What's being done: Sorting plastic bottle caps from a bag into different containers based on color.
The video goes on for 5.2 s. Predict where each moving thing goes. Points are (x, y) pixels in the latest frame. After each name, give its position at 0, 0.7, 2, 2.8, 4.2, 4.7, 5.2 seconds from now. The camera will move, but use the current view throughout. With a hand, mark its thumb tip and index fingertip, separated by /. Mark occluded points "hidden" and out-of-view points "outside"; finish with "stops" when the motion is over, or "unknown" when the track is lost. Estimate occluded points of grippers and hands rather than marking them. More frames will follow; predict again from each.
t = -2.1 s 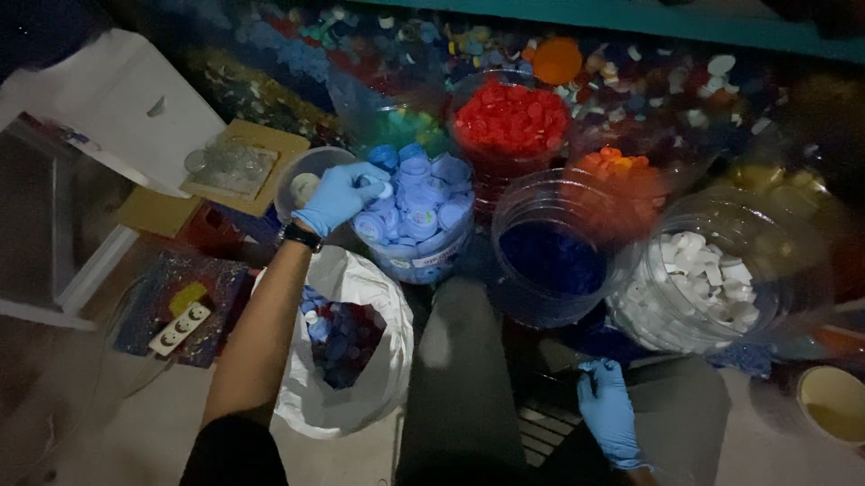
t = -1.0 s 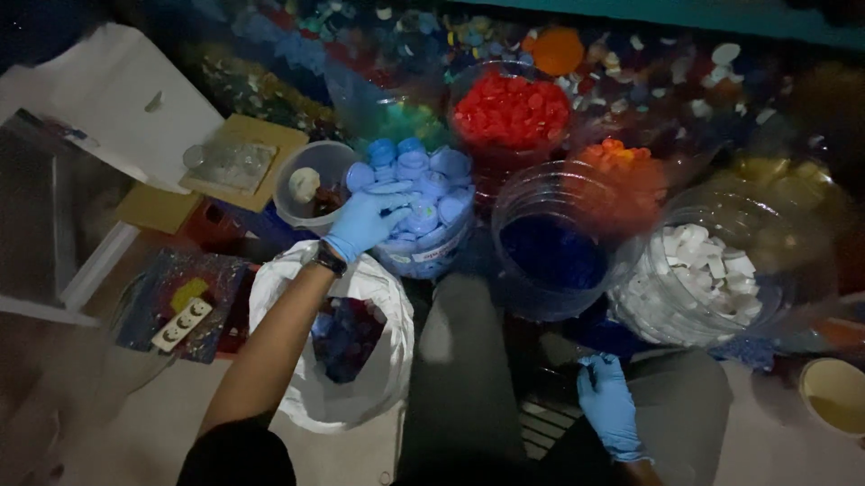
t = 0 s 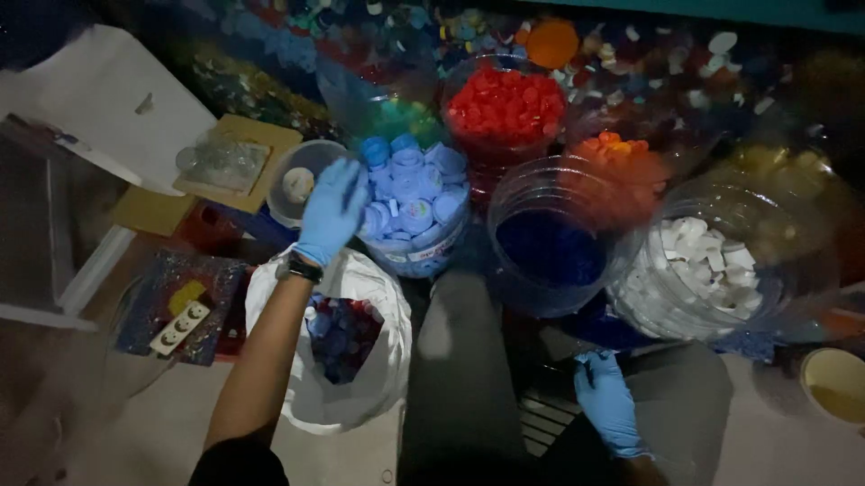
left hand: (361, 187)/(355, 165) (391, 208)/(377, 175) (376, 192)/(377, 191) (435, 188)/(432, 154) (420, 182)/(426, 150) (379, 169)/(392, 144) (376, 180)/(385, 160)

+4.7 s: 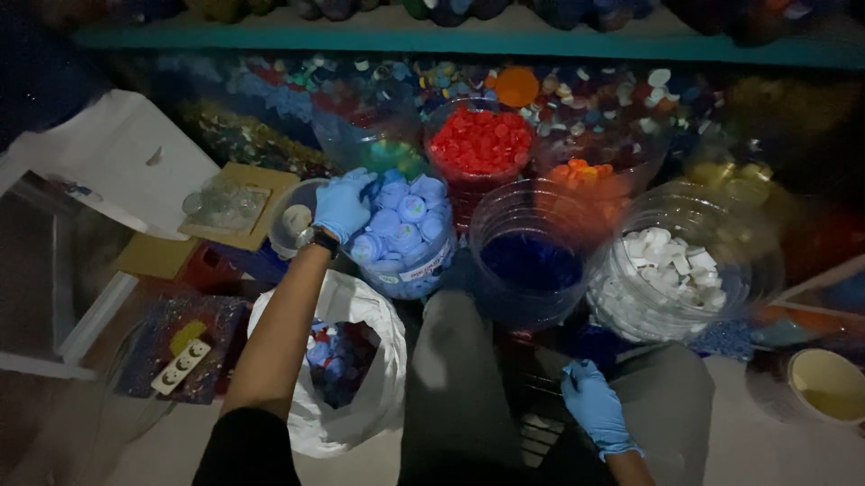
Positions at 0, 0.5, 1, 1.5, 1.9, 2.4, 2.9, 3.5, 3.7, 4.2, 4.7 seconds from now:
left hand: (363, 199)/(374, 176) (362, 210)/(369, 191) (347, 211)/(347, 203) (345, 208)/(347, 197) (341, 204)/(337, 205) (338, 198)/(334, 199) (326, 195)/(328, 195) (330, 203)/(336, 190) (336, 200)/(338, 187) (352, 212)/(349, 198) (350, 223)/(345, 198)

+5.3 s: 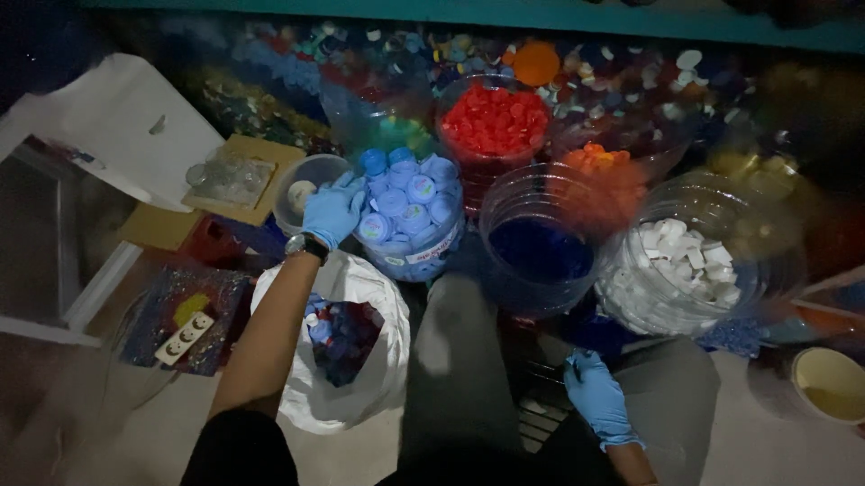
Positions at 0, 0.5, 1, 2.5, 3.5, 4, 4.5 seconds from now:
left hand: (364, 196)/(366, 181) (414, 204)/(413, 167) (418, 208)/(412, 170) (408, 203)/(410, 169) (365, 324)/(333, 305) (357, 324)/(343, 310) (366, 334)/(370, 345)
right hand: (571, 369)/(573, 369) (570, 371)/(570, 368) (571, 371)/(571, 362) (572, 385)/(569, 382) (564, 372)/(571, 372) (557, 378)/(563, 377) (557, 383)/(565, 385)

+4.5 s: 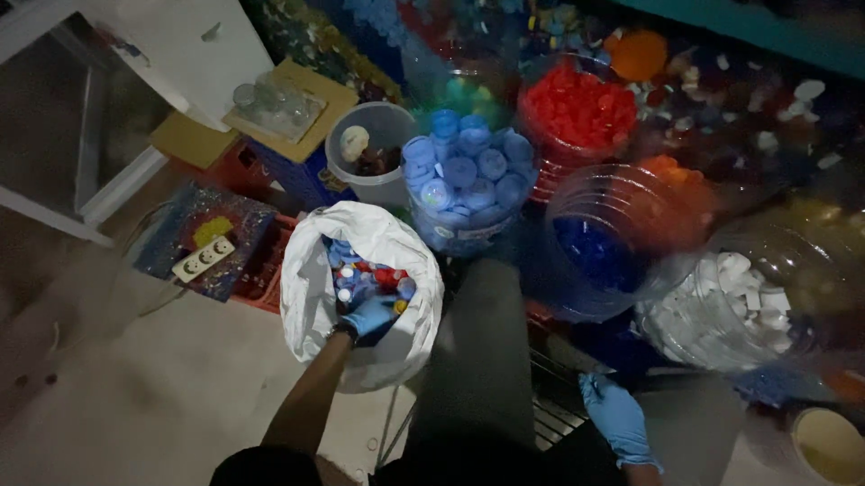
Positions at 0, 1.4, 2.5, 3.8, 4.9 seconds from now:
small handful of mixed bottle caps: hidden hidden (373, 291) (372, 259) (362, 255)
left hand: (405, 296)/(404, 307) (406, 289)/(398, 290) (382, 266)/(393, 277) (386, 279)/(386, 256) (373, 266)/(379, 262)

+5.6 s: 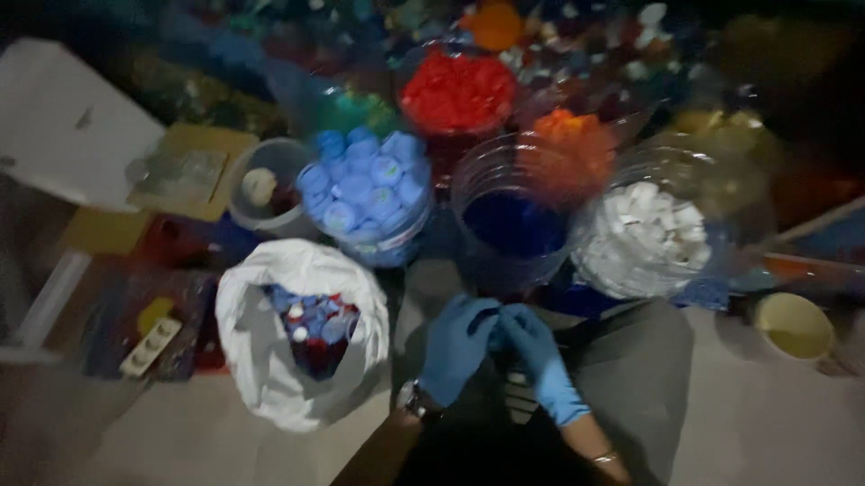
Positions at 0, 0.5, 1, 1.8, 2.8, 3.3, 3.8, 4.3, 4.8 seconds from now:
large light blue bottle cap: hidden hidden hidden hidden (309, 325) (295, 314) (326, 206) (341, 219) (341, 219)
left hand: (492, 320)/(491, 302) (446, 316)/(445, 295) (337, 319)/(333, 311) (320, 318)/(327, 313) (307, 328)/(315, 314) (290, 323)/(300, 324) (302, 199)/(318, 216) (303, 211)/(312, 195) (309, 334)/(312, 326)
right hand: (507, 324)/(497, 322) (556, 232)/(564, 238) (534, 337)/(527, 329) (531, 350)/(530, 342) stops

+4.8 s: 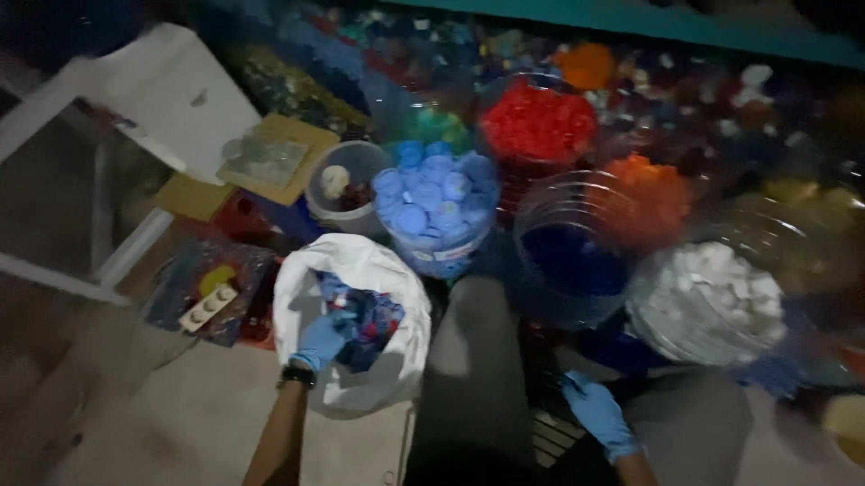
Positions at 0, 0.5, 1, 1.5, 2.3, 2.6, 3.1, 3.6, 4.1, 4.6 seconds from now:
left hand: (349, 326)/(352, 319) (345, 321)/(348, 311) (406, 200)/(405, 190) (318, 266)/(328, 265) (393, 305)/(392, 294) (368, 328)/(361, 323) (363, 318)/(375, 319) (340, 307)/(353, 303) (343, 314)/(350, 311) (356, 311)/(363, 302)
right hand: (569, 389)/(569, 379) (570, 390)/(570, 379) (575, 394)/(576, 383) (571, 394)/(572, 383) (573, 400)/(576, 390) (574, 397)/(572, 395) (563, 399)/(567, 395) (566, 402)/(568, 396) (406, 323)/(404, 314) (378, 306)/(362, 309)

